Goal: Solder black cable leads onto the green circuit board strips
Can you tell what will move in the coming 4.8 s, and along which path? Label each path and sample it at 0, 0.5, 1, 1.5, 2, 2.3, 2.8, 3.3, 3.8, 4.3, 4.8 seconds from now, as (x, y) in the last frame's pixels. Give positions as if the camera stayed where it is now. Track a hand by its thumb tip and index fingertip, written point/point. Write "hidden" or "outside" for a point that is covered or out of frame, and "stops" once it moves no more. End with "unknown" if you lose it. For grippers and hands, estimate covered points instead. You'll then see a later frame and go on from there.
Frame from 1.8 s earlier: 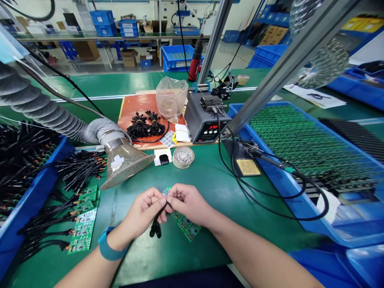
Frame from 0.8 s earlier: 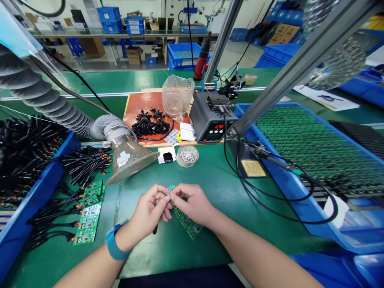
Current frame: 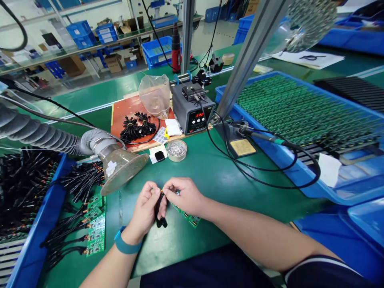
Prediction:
green circuit board strip: (185, 211) (185, 211) (177, 204) stops
black two-lead cable: (158, 209) (155, 211) (149, 213) (150, 207) (156, 216) (155, 217) (150, 211) (152, 205) (156, 207) stops
soldering iron: (264, 134) (264, 134) (264, 134) (264, 134) (264, 134) (264, 134) (264, 134) (264, 137) (258, 201) (204, 213) (203, 212)
left hand: (161, 188)/(158, 192) (162, 189)/(158, 193) (157, 196)/(158, 196) (160, 203)/(161, 201) (166, 209)/(167, 209) (164, 208)/(165, 211) (159, 205)/(160, 206) (157, 202)/(159, 202) (160, 201)/(160, 207) stops
right hand: (165, 191)/(165, 195) (163, 190)/(164, 195) (174, 203)/(172, 201) (210, 186)/(207, 182) (165, 205)/(169, 208) (161, 202)/(166, 208) (207, 174)/(209, 175) (261, 127)/(252, 134) (230, 185)/(232, 177) (180, 205)/(180, 205) (180, 204)/(179, 202)

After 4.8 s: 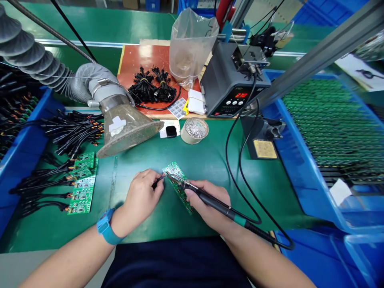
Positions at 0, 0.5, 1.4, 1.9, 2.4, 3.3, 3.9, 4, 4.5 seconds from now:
green circuit board strip: (181, 186) (181, 186) (181, 186) (181, 186) (181, 186) (181, 186) (170, 180) (168, 180) (173, 187)
soldering iron: (215, 204) (214, 205) (213, 205) (212, 205) (221, 207) (218, 209) (173, 184) (170, 181) (180, 188)
right hand: (187, 189)/(185, 186) (187, 190)/(184, 185) (187, 189)/(184, 185) (185, 190)/(183, 184) (191, 189)/(188, 183) (189, 189)/(187, 182) (173, 174)/(161, 159) (171, 175)/(161, 158) (175, 176)/(169, 163)

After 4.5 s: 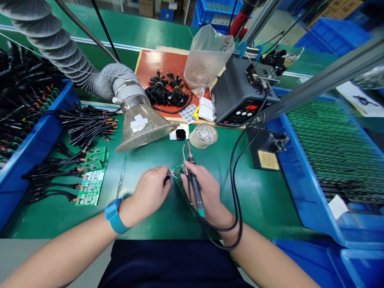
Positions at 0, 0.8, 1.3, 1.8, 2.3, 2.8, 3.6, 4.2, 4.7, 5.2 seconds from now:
green circuit board strip: (183, 186) (190, 182) stops
soldering iron: (195, 186) (225, 206) (220, 207) (224, 207) (221, 207) (218, 206) (224, 207) (229, 203) (223, 202) (220, 203)
left hand: (166, 179)/(169, 179) (171, 175)/(175, 173) (171, 175)/(175, 171) (172, 175)/(175, 170) (171, 175)/(174, 170) (172, 175)/(175, 170) (171, 175)/(174, 169) (166, 179)/(172, 172) stops
right hand: (186, 176)/(182, 163) (200, 186)/(196, 184) (196, 188)/(193, 183) (199, 188)/(195, 184) (197, 188)/(193, 183) (195, 188)/(192, 182) (198, 188)/(195, 183) (204, 183)/(201, 179) (198, 184)/(196, 179) (198, 185)/(195, 181)

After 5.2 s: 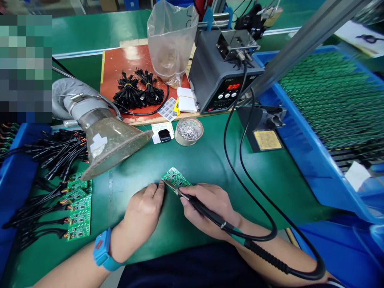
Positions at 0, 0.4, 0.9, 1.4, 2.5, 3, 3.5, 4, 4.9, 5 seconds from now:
green circuit board strip: (179, 186) (179, 186) (179, 186) (184, 195) (183, 203) (181, 201) (183, 204) (178, 204) stops
black two-lead cable: hidden hidden hidden (159, 204) (155, 195) (154, 182) (155, 190) (154, 182) (151, 179) (151, 178)
soldering iron: (210, 215) (209, 217) (218, 211) (210, 198) (187, 190) (192, 190) (195, 189) (215, 159) (210, 161) (210, 161)
left hand: (154, 193)/(164, 183) (154, 194)/(163, 183) (153, 194)/(163, 183) (159, 191)/(161, 186) (157, 184)/(161, 183) (156, 182)/(160, 181) (155, 183)/(161, 178) (158, 181)/(163, 182) stops
right hand: (185, 197)/(179, 194) (185, 198)/(178, 196) (190, 192)/(183, 186) (183, 185)/(178, 171) (173, 183)/(170, 167) (176, 182)/(170, 166) (176, 181)/(170, 166) (184, 164)/(183, 166) (182, 171)/(177, 170) (182, 171)/(177, 170)

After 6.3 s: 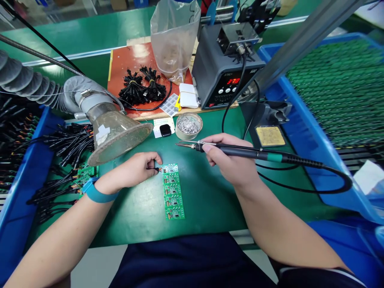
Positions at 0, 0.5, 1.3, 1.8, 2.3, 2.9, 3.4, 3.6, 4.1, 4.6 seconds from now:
black two-lead cable: (154, 169) (143, 170) (135, 176) (142, 172) (130, 190) stops
soldering iron: (243, 152) (239, 154) (217, 159) (211, 166) (204, 177) (174, 187) (189, 191) (190, 180) (187, 182) (183, 182)
black two-lead cable: hidden hidden hidden hidden hidden hidden (147, 225) (160, 208) (157, 211) (156, 196)
left hand: (157, 171)/(161, 166) (145, 173)/(136, 182) (142, 187)/(140, 179) (149, 179)/(150, 179) (88, 178)/(94, 183) (61, 146)/(54, 148) (151, 203)/(148, 186) (168, 189)/(161, 179) (167, 191)/(162, 185) (166, 190)/(161, 187)
right hand: (203, 145)/(201, 145) (203, 145)/(201, 142) (196, 155)/(196, 147) (191, 159)/(189, 147) (181, 163)/(180, 143) (170, 181)/(151, 173) (168, 173)/(157, 163) (168, 178)/(163, 168) (166, 183)/(163, 171) (164, 186)/(160, 172)

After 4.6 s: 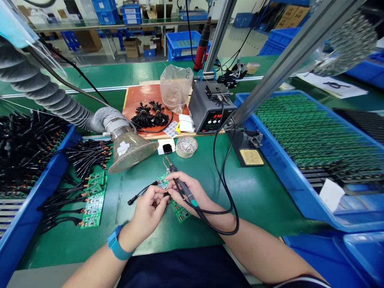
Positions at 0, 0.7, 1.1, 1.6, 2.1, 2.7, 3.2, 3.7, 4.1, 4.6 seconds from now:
black two-lead cable: (161, 202) (163, 212) (160, 202) (163, 212) (157, 200) (158, 202) (155, 203) (154, 201) (154, 216) (149, 217)
left hand: (169, 197)/(165, 196) (168, 195)/(165, 195) (166, 196)/(166, 197) (169, 192)/(162, 193) (164, 195)/(163, 197) (164, 195)/(168, 185) (163, 196)/(167, 186) (163, 194)/(163, 190) (166, 192)/(161, 189) (162, 189)/(159, 193)

